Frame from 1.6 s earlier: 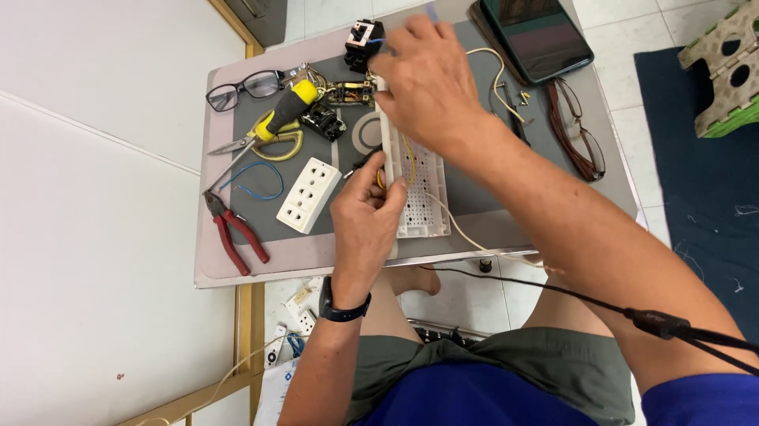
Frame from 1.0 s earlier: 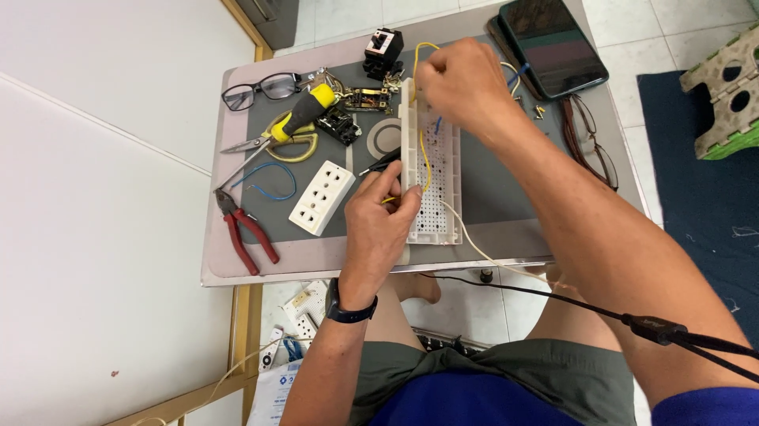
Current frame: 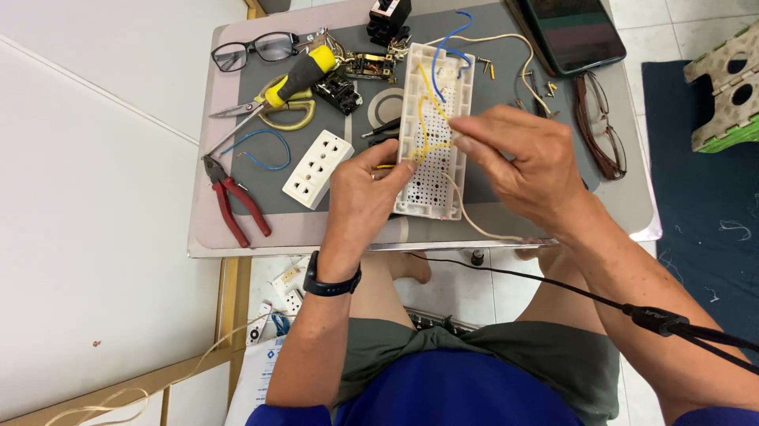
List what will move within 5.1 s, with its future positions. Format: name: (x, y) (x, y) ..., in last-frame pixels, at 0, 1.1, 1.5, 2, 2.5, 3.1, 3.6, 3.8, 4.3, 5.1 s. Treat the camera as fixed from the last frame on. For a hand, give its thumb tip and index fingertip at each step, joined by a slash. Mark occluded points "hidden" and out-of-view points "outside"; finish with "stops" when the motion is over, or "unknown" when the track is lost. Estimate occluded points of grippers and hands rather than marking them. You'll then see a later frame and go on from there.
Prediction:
white perforated mounting board with switch: (435, 133) (439, 136) (439, 133) (443, 131) (452, 130) (464, 118) (474, 135) (475, 135) (489, 132) (489, 132)
yellow wire: (451, 125) (471, 135) (467, 140) (457, 143) (454, 136) (469, 140) (472, 157) (468, 156) (483, 141) (483, 143)
left hand: (413, 164)/(413, 142) (411, 168)/(402, 139) (411, 169)/(401, 140) (422, 169)/(407, 136) (431, 178)/(417, 141) (439, 157)/(447, 131) (464, 152)/(460, 159) (458, 158)/(462, 160) (472, 133)/(475, 127) (478, 131)/(486, 129)
right hand: (457, 138)/(453, 122) (454, 138)/(462, 146) (449, 141)/(456, 148) (441, 156)/(446, 162) (453, 135)/(454, 145) (440, 162)/(455, 143) (486, 166)/(482, 133) (473, 170)/(478, 133) (478, 140)/(479, 167) (492, 125)/(485, 118)

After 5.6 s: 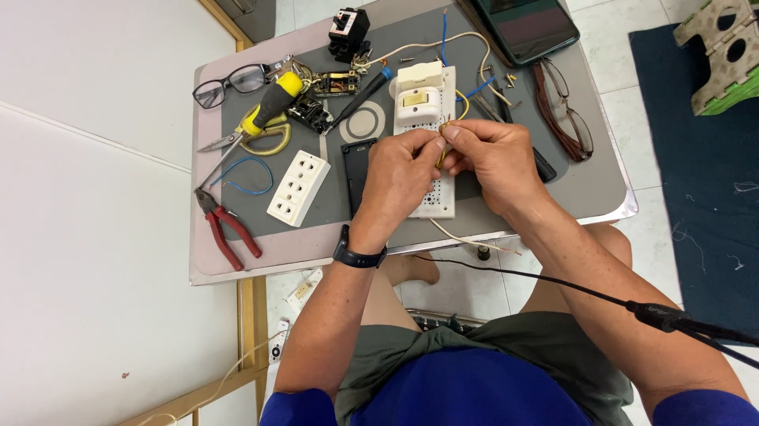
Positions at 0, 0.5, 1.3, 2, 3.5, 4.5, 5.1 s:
left hand: (439, 142)/(447, 140) (436, 140)/(440, 138) (414, 134)/(431, 110) (426, 132)/(421, 133) (412, 155)/(420, 131) (427, 151)/(421, 151) (420, 149)/(399, 159)
right hand: (448, 130)/(447, 125) (442, 133)/(441, 128) (438, 132)/(433, 137) (438, 140)/(433, 146) (434, 146)/(424, 146) (433, 150)/(425, 149) (435, 152)/(424, 151)

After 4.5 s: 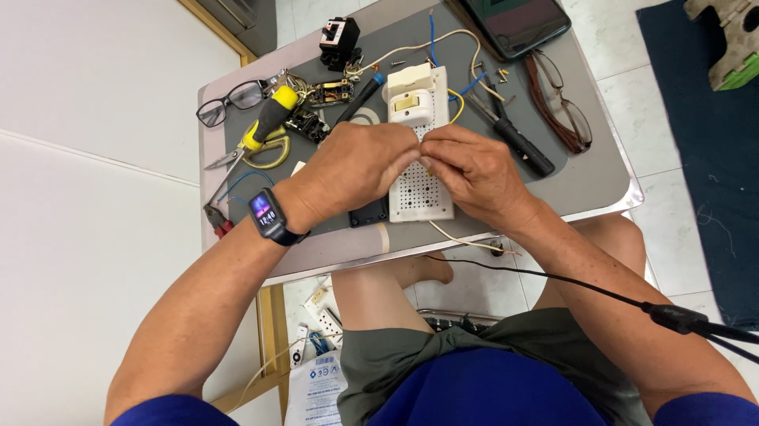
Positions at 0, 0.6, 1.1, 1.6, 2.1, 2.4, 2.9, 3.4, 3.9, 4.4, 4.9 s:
black socket base with brass contacts: (369, 208) (369, 208) (369, 208) (369, 208) (384, 169) (378, 158) (394, 152) (409, 151) (422, 151) (437, 156) (456, 157)
left hand: (417, 154)/(413, 154) (411, 152)/(391, 163) (412, 165)/(417, 155) (359, 169)/(324, 167) (415, 190)/(391, 157) (408, 160)/(379, 134) (368, 144)/(403, 158) (390, 148)/(400, 135) (436, 188)/(398, 126) (461, 189)/(405, 129) (460, 179)/(424, 134)
right hand: (424, 152)/(416, 152) (425, 155)/(415, 154) (425, 155)/(415, 153) (436, 147)/(428, 152) (436, 147)/(428, 148) (437, 149)/(430, 148) (411, 160)/(401, 158) (420, 156)/(412, 160) (424, 160)/(420, 167) (430, 174)/(429, 169) (445, 178)/(439, 161)

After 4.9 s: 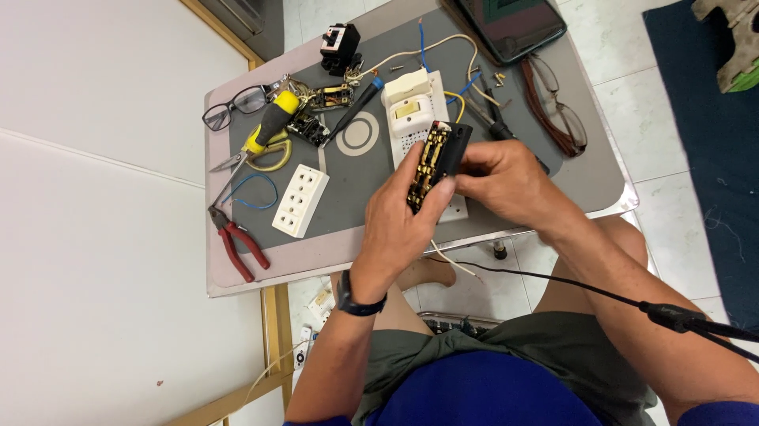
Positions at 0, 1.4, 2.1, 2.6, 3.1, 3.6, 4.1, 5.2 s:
black socket base with brass contacts: (438, 163) (406, 165) (412, 168) (407, 166) (398, 167) (394, 177) (404, 170) (390, 171)
left hand: (452, 183)/(418, 139) (434, 197)/(389, 143) (434, 213)/(394, 159) (403, 187)/(392, 159) (392, 189)/(384, 165) (406, 207)/(380, 150) (432, 200)/(404, 148) (421, 193)/(399, 154)
right hand: (440, 182)/(433, 165) (432, 172)/(412, 163) (445, 181)/(436, 169) (423, 179)/(415, 172) (425, 171)/(411, 177) (422, 175)/(407, 176) (432, 182)/(434, 185) (520, 151)/(529, 137)

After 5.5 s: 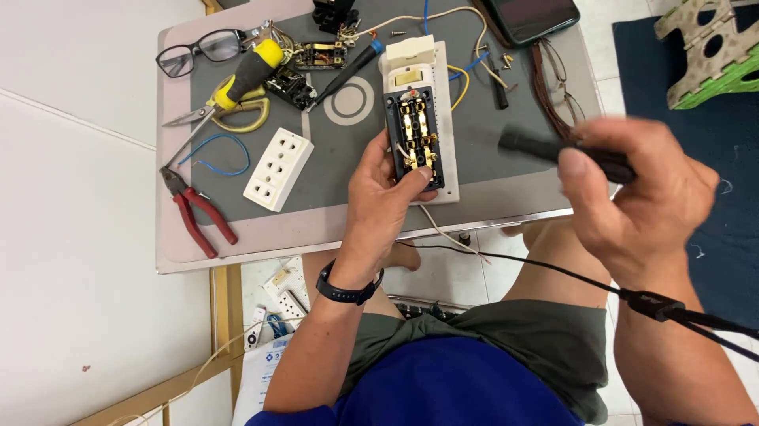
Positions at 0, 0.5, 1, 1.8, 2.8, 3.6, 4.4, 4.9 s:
yellow wire: (432, 138) (432, 138) (432, 138) (432, 138) hidden (407, 161) (408, 170) hidden
black socket base with brass contacts: (415, 138) (418, 138) (420, 138) (417, 139) (402, 150) (398, 147) (402, 150) (405, 150)
black-handled screwdriver: (548, 150) (527, 167) (517, 167) (522, 170) (525, 155) stops
left hand: (426, 170)/(402, 124) (431, 171)/(407, 124) (432, 171)/(408, 122) (429, 168)/(406, 124) (382, 165)/(378, 138) (404, 183)/(383, 134) (388, 169)/(386, 141) (381, 166)/(390, 135)
right hand: (571, 151)/(583, 136) (558, 152)/(562, 162) (524, 160)/(528, 147) (528, 174)/(532, 135) (405, 157)/(395, 153) (409, 161)/(405, 154) (410, 169)/(402, 162) (419, 175)/(417, 176)

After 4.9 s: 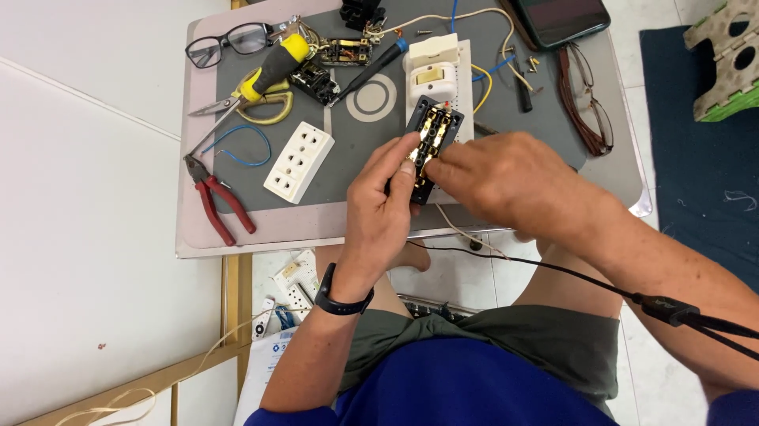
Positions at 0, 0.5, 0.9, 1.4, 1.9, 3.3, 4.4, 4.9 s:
yellow wire: hidden hidden hidden hidden (440, 170) hidden (459, 144) (459, 144)
black-handled screwdriver: (486, 131) (486, 131) (486, 131) (486, 131) (486, 131) (486, 131) (532, 169) (520, 168)
left hand: (403, 163)/(413, 133) (417, 171)/(428, 139) (423, 169)/(429, 137) (422, 170)/(426, 140) (415, 169)/(423, 139) (431, 180)/(432, 166) (434, 172)/(440, 160) (433, 174)/(439, 160)
right hand: (441, 174)/(439, 175) (434, 173)/(441, 175) (447, 171)/(434, 172) (451, 177)/(433, 170) (445, 174)/(440, 174) (450, 162)/(436, 163) (559, 174)/(564, 154) (541, 174)/(548, 154)

